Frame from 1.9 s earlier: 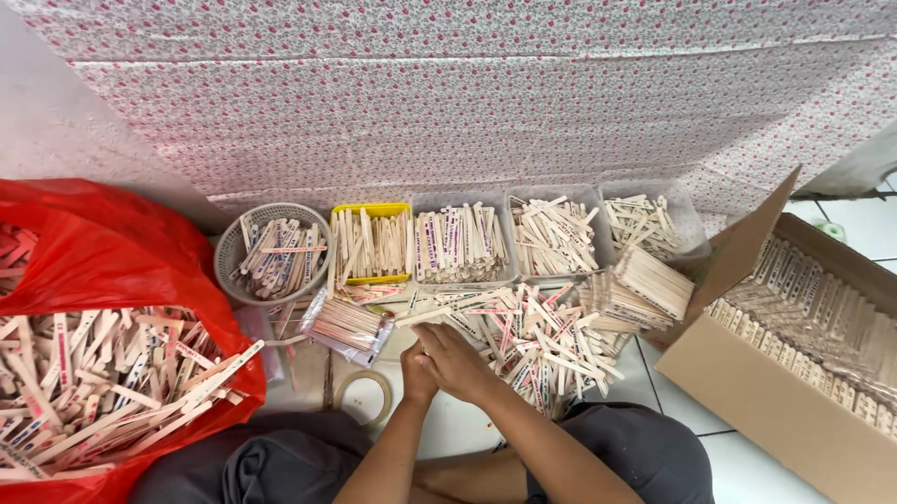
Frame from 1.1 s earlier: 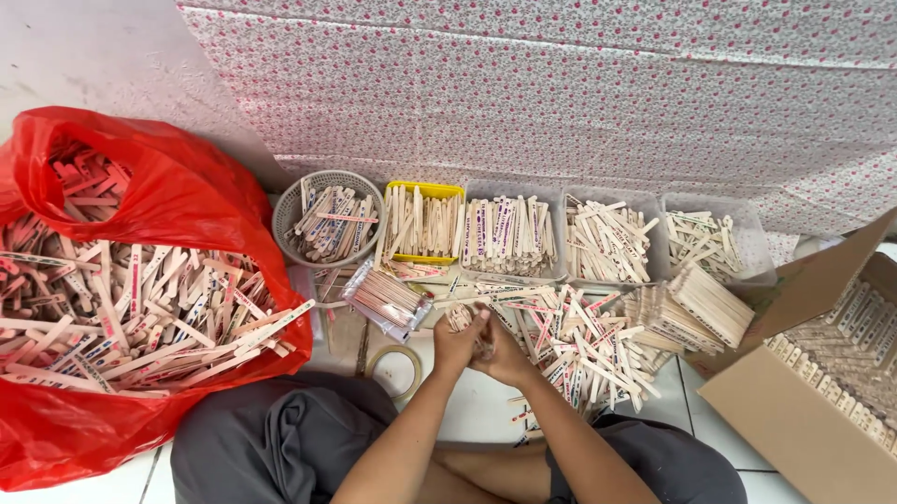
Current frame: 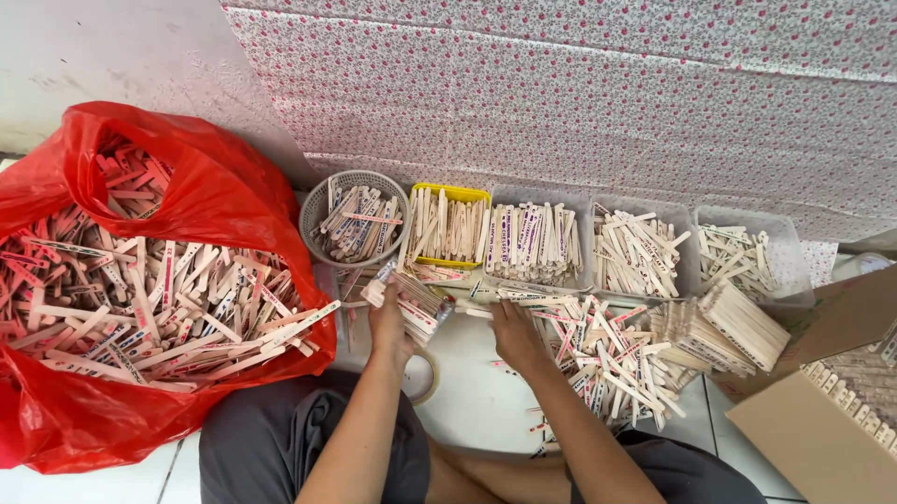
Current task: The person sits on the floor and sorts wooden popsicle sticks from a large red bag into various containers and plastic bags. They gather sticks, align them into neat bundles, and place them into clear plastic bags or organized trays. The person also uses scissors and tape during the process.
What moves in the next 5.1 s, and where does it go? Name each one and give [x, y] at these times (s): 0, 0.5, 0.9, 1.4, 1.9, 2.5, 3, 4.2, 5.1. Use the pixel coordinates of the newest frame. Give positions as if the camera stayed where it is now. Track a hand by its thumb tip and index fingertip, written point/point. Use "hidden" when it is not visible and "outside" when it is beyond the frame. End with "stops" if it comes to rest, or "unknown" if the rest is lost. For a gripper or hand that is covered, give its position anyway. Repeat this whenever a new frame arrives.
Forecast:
bundle of wooden popsicle sticks: [398, 308] [450, 324] [496, 324] [467, 321] [486, 332] [493, 331] [496, 328] [486, 342] [458, 327]
left hand: [396, 281]/[396, 291] [454, 296]/[453, 301] [500, 320]/[493, 316] [469, 317]/[474, 311] [487, 322]/[491, 316] [504, 331]/[495, 310] [502, 336]/[497, 316] [495, 328]/[499, 331] [462, 314]/[464, 313]
right hand: [490, 327]/[490, 314] [522, 344]/[538, 317] [488, 346]/[488, 321] [507, 337]/[519, 314] [493, 329]/[490, 317] [502, 313]/[503, 308] [497, 321]/[507, 302] [472, 392]/[499, 290] [487, 348]/[501, 344]

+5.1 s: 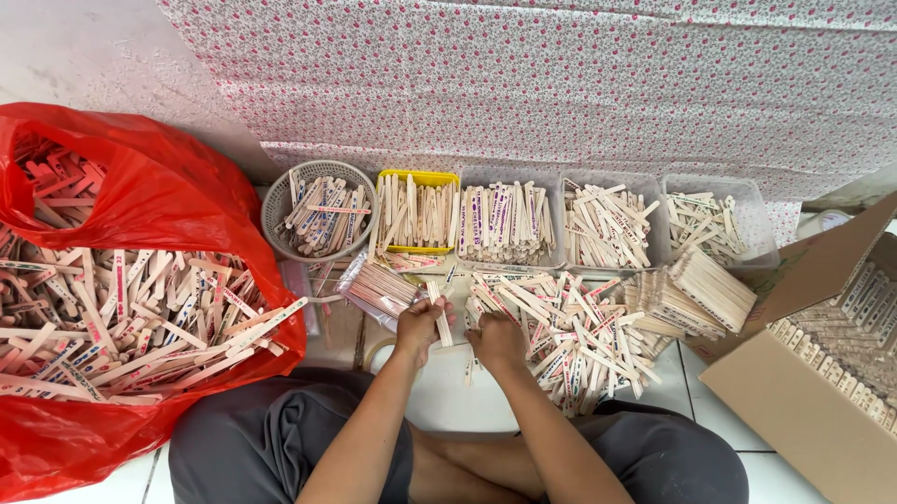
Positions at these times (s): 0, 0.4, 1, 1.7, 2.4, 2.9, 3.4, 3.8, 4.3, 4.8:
bundle of wooden popsicle sticks: [439, 314] [443, 317] [446, 317] [464, 313] [454, 312] [458, 328] [448, 346] [439, 323] [440, 322] [443, 310]
left hand: [442, 300]/[445, 299] [446, 302]/[448, 302] [450, 303]/[453, 304] [465, 302]/[464, 299] [459, 300]/[458, 299] [470, 313]/[471, 318] [466, 326]/[467, 330] [449, 302]/[448, 307] [448, 302]/[447, 309] [452, 296]/[454, 292]
right hand: [470, 333]/[483, 327] [479, 325]/[483, 312] [481, 315]/[482, 310] [472, 307]/[465, 308] [459, 329]/[460, 291] [446, 371]/[472, 271] [436, 385]/[449, 283] [496, 308]/[500, 298] [495, 304]/[500, 299] [462, 317]/[467, 317]

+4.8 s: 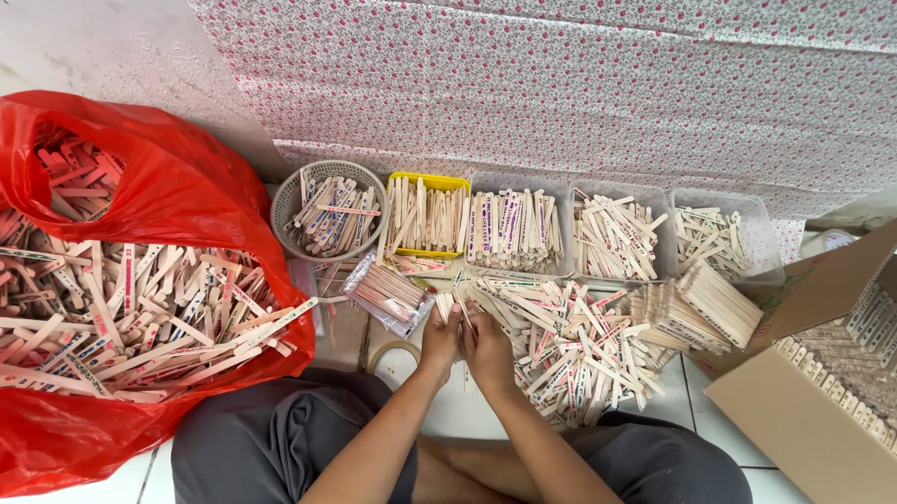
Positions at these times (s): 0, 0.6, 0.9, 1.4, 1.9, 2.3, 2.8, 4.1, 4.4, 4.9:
bundle of wooden popsicle sticks: [448, 316] [456, 318] [457, 315] [457, 316] [459, 316] [455, 315] [463, 326] [433, 326] stops
left hand: [458, 303]/[461, 299] [463, 302]/[462, 296] [467, 300]/[466, 292] [463, 299]/[466, 297] [467, 300]/[466, 295] [468, 302]/[466, 296] [479, 309]/[478, 311] [436, 297]/[440, 307] stops
right hand: [468, 325]/[472, 324] [475, 318]/[471, 317] [480, 314]/[478, 317] [486, 312]/[489, 313] [481, 310]/[475, 311] [471, 327]/[466, 306] [451, 378]/[479, 279] [497, 310]/[495, 297] [490, 326]/[489, 315] [486, 325]/[490, 317]

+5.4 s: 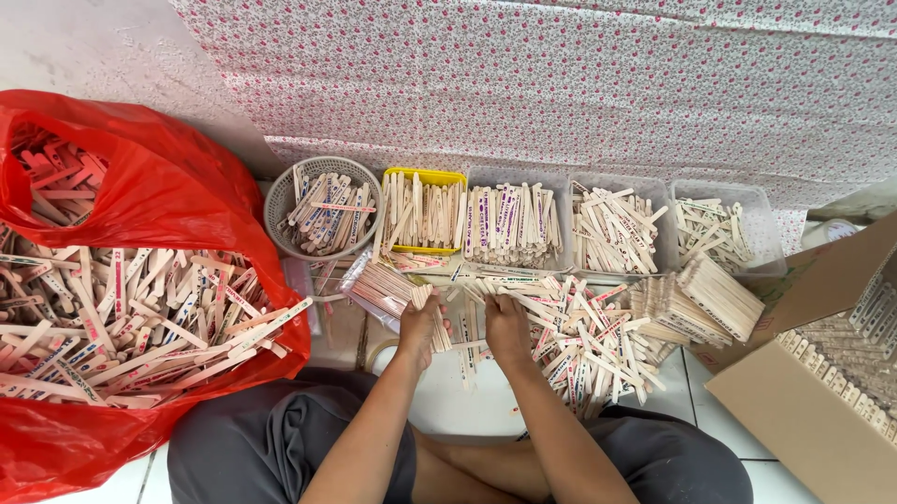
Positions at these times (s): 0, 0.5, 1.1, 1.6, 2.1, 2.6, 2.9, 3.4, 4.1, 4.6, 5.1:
bundle of wooden popsicle sticks: [432, 318] [433, 319] [434, 319] [434, 319] [435, 319] [435, 318] [435, 319] [437, 319] [446, 313] [448, 314] [456, 325]
left hand: [436, 290]/[436, 300] [441, 295]/[436, 303] [442, 295]/[436, 301] [441, 295]/[435, 301] [443, 296]/[438, 301] [444, 296]/[439, 301] [444, 296]/[439, 300] [445, 296]/[439, 301] [457, 292]/[453, 291] [463, 295]/[457, 293] [475, 309]/[470, 310]
right hand: [487, 309]/[487, 300] [486, 310]/[486, 293] [483, 311]/[482, 299] [484, 313]/[481, 298] [482, 314]/[480, 297] [480, 314]/[477, 302] [477, 315]/[474, 302] [483, 319]/[478, 299] [465, 313]/[466, 296] [456, 384]/[470, 282] [450, 384]/[469, 279]

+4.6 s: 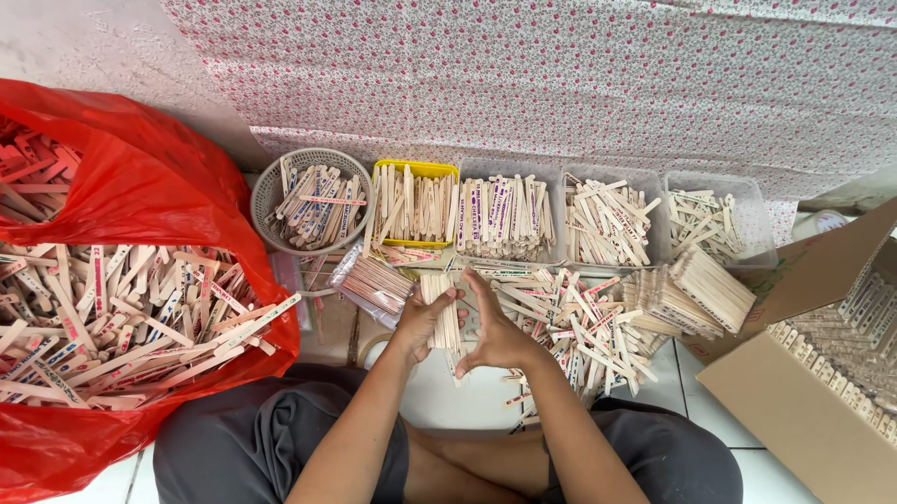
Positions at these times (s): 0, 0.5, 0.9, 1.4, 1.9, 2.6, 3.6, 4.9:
bundle of wooden popsicle sticks: [440, 309] [447, 321] [425, 300] [450, 305] [442, 311] [456, 325] hidden hidden
clear plastic bag of sticks: [374, 287] [374, 287] [374, 287] [374, 287] [374, 287] [374, 287] [374, 287] [356, 277]
few printed popsicle sticks: hidden hidden hidden hidden hidden hidden [504, 268] [390, 283]
left hand: [455, 290]/[449, 287] [467, 304]/[462, 305] [427, 280]/[429, 280] [447, 286]/[450, 282] [412, 281]/[433, 276] [447, 287]/[457, 293] [490, 283]/[477, 287] [388, 282]/[389, 297]
right hand: [448, 382]/[462, 277] [442, 381]/[460, 274] [443, 322]/[465, 288] [464, 310]/[470, 310] [459, 302]/[461, 311] [468, 323]/[471, 320] [512, 287]/[511, 296] [396, 290]/[400, 291]

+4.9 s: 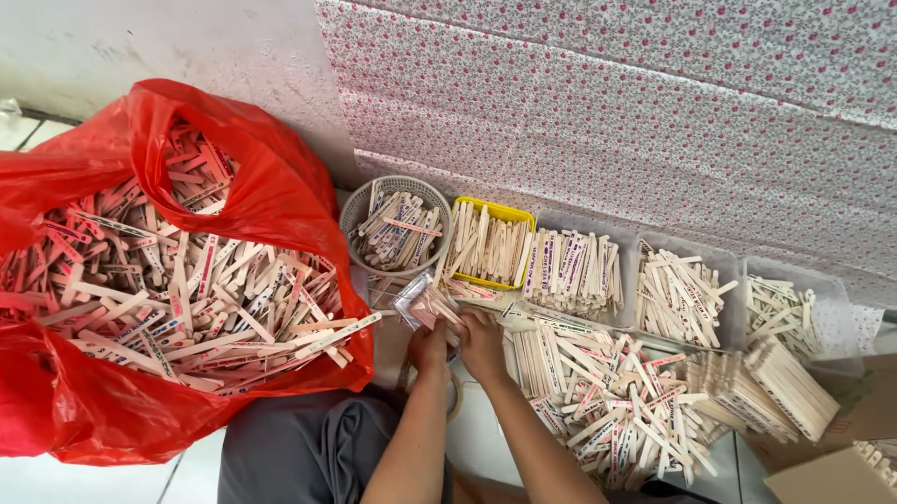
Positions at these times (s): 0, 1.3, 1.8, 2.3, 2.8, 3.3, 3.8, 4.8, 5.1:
clear plastic bag of sticks: [426, 304] [503, 350] [473, 327] [506, 337] [520, 348] [490, 327] stops
few printed popsicle sticks: [451, 315] [551, 343] [523, 367] [530, 354] hidden hidden hidden hidden hidden
left hand: [445, 313]/[441, 327] [520, 351]/[503, 335] [491, 318]/[484, 313] [523, 341]/[511, 326] [534, 351]/[522, 340] [491, 315]/[482, 313] stops
right hand: [456, 322]/[458, 324] [551, 361]/[539, 371] [537, 389]/[546, 404] [540, 375]/[540, 370] [539, 373]/[545, 342] [538, 357]/[547, 349] [530, 357]/[534, 348] [552, 346]/[548, 343] [555, 343]/[544, 349]

